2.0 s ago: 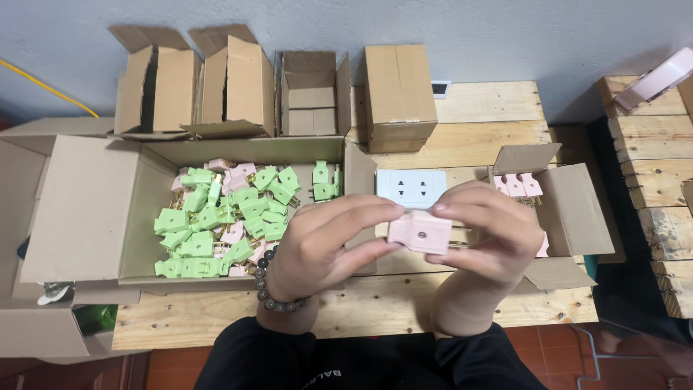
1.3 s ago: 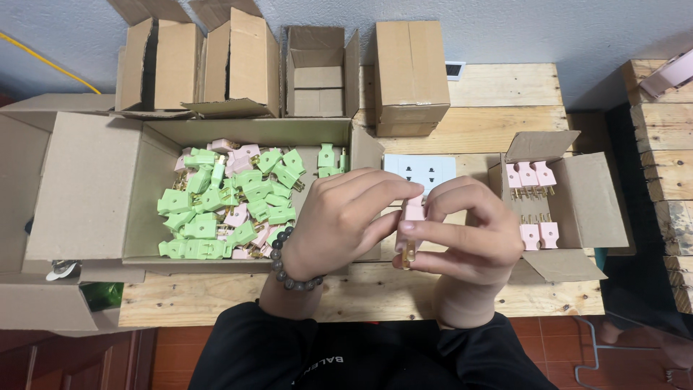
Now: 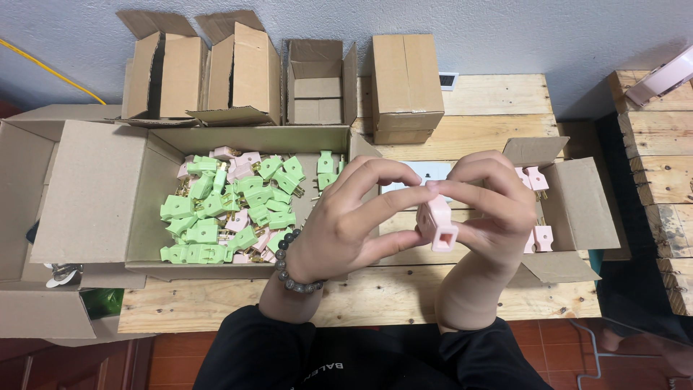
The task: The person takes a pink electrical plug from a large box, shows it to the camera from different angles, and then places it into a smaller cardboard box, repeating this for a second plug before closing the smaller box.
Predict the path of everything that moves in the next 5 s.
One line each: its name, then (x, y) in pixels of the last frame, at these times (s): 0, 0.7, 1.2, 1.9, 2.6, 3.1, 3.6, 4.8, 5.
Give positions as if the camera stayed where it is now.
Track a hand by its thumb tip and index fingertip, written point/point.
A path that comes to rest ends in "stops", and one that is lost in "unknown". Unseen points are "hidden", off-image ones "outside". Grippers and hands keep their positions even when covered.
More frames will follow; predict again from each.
pink electrical plug: (436, 222) (431, 219) (431, 214) (424, 218) (432, 209) (440, 211) (433, 220) (438, 220) (441, 223)
left hand: (429, 233)/(431, 188) (427, 257)/(412, 195) (419, 234)/(418, 188) (436, 245)/(438, 213) (423, 233)/(425, 191) (419, 222)/(429, 202) (422, 221)/(434, 200) (426, 226)/(433, 193) (427, 244)/(428, 197)
right hand: (432, 232)/(433, 183) (445, 234)/(451, 197) (446, 227)/(456, 197) (424, 208)/(417, 182) (446, 225)/(452, 194) (452, 224)/(466, 201) (432, 251)/(455, 224) (444, 254)/(462, 220) (454, 255)/(462, 216)

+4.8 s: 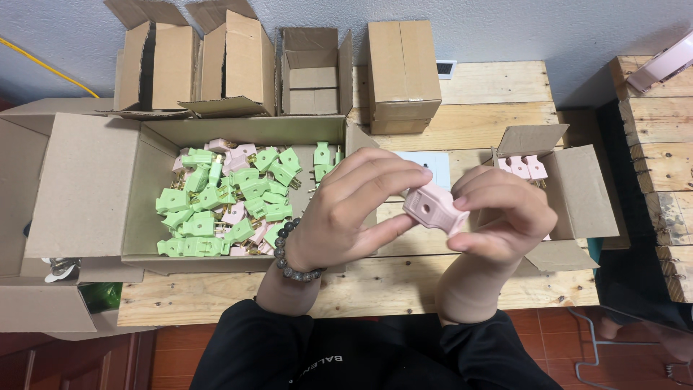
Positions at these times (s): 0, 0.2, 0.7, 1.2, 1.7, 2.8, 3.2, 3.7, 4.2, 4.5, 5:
pink electrical plug: (435, 208) (438, 212) (421, 216) (411, 205) (432, 207) (437, 189) (442, 204) (435, 203) (424, 207) (433, 207) (436, 200)
left hand: (423, 215)/(430, 180) (424, 233)/(425, 184) (425, 235)/(427, 201) (424, 217)/(410, 187) (417, 213)/(414, 194) (411, 205)/(413, 178) (414, 220)/(418, 182) (413, 215)/(420, 187) (429, 226)/(436, 211) (422, 224)/(412, 194) (420, 216)/(430, 195)
right hand: (442, 243)/(460, 208) (452, 244)/(460, 205) (420, 211)/(421, 180) (416, 215)/(421, 175) (441, 205)/(435, 187) (428, 213)/(466, 165) (438, 250)/(459, 186) (420, 225)/(456, 179) (401, 212)/(411, 173) (440, 233)/(433, 191) (472, 179)/(446, 214)

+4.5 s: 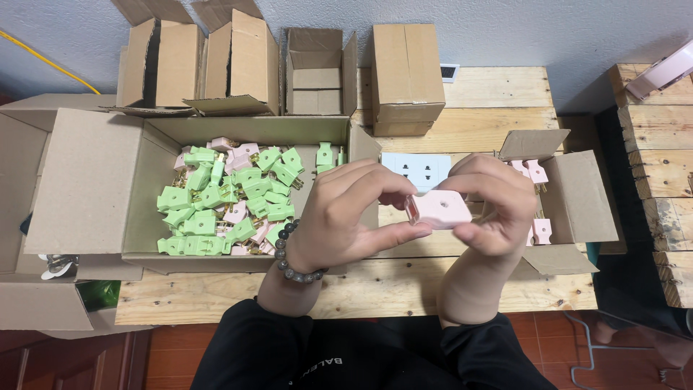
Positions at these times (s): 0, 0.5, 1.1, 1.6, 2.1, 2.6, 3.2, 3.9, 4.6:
pink electrical plug: (440, 208) (442, 201) (437, 195) (439, 200) (438, 202) (422, 192) (424, 184) (416, 167) hidden
left hand: (430, 225)/(421, 194) (427, 217)/(438, 196) (420, 211)/(426, 173) (421, 208)/(429, 178) (414, 200)/(426, 170) (435, 227)/(433, 188) (418, 210)/(412, 166) (419, 175)/(416, 161) (409, 163)/(405, 156)
right hand: (445, 234)/(439, 193) (478, 181)/(450, 215) (482, 177)/(452, 210) (492, 210)/(464, 221) (473, 243)/(466, 228) (445, 166)/(430, 200) (458, 171)/(438, 195) (441, 164)/(447, 148) (440, 161)/(442, 146)

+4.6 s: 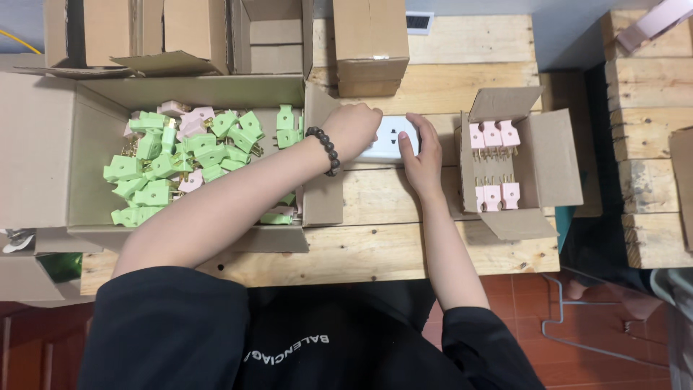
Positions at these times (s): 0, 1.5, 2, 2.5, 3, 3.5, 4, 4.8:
pink electrical plug: hidden hidden hidden (398, 148) (438, 223) (491, 201) stops
left hand: (371, 135)/(366, 127) (402, 127)/(401, 133) (397, 139)/(400, 130) (399, 153)/(400, 142) (381, 271)/(383, 233) (375, 291)/(384, 275) (374, 291)/(381, 281) (194, 145)/(206, 132)
right hand: (401, 133)/(405, 116) (402, 135)/(406, 119) (410, 135)/(406, 119) (413, 137)/(412, 119) (449, 239)/(463, 223) (494, 198)/(492, 190) (486, 199)/(492, 170) (360, 247)/(359, 249)

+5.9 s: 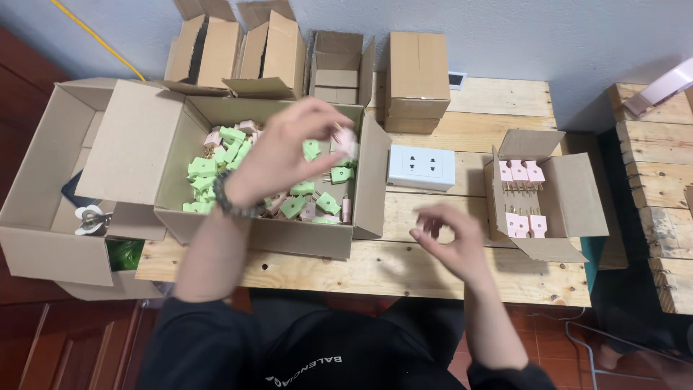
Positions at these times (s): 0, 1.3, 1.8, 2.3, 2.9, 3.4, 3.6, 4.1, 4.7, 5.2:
pink electrical plug: (344, 142) (423, 161) (427, 166) (421, 162) (420, 164) (427, 160) (427, 158) (425, 159) (421, 156) (433, 164)
left hand: (339, 152)/(347, 125) (409, 168)/(420, 138) (407, 178)/(413, 140) (405, 166)/(413, 147) (415, 178)/(422, 162) (413, 174)/(418, 141) (414, 173)/(417, 135) (409, 162)/(420, 148) (411, 157)/(427, 133) (414, 177)/(425, 138)
right hand: (410, 232)/(413, 215) (433, 199)/(446, 173) (438, 195)/(455, 172) (434, 181)/(450, 171) (423, 166)/(429, 152) (436, 175)/(446, 154) (437, 178)/(450, 156) (435, 178)/(450, 162) (416, 196)/(441, 175) (440, 197)/(458, 168)

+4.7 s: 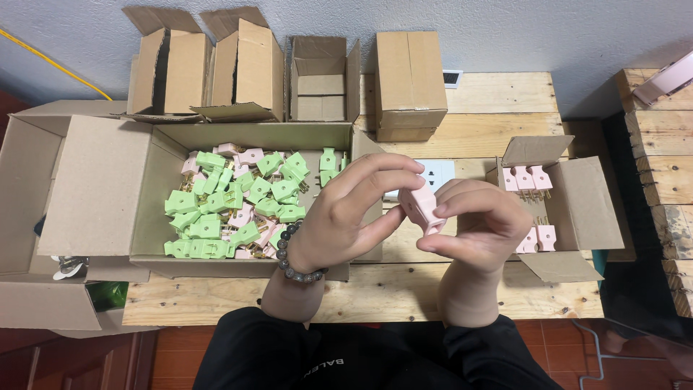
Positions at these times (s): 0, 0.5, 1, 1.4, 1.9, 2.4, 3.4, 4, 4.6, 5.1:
pink electrical plug: (421, 205) (436, 214) (431, 213) (435, 212) (431, 207) (427, 203) (423, 203) (411, 210) (422, 214) (433, 202)
left hand: (408, 202)/(427, 180) (414, 232)/(425, 185) (408, 222)/(417, 196) (419, 236)/(423, 188) (416, 219)/(425, 173) (409, 237)/(409, 181) (421, 228)/(419, 187) (430, 237)/(415, 185) (435, 233)/(435, 200) (424, 225)/(424, 192)
right hand: (417, 240)/(445, 214) (445, 240)/(463, 202) (442, 238)/(447, 223) (462, 216)/(452, 226) (466, 217)/(449, 232) (465, 202)/(448, 231) (459, 187)/(430, 204) (429, 193)/(410, 219) (438, 188)/(410, 202) (464, 188)/(432, 191)

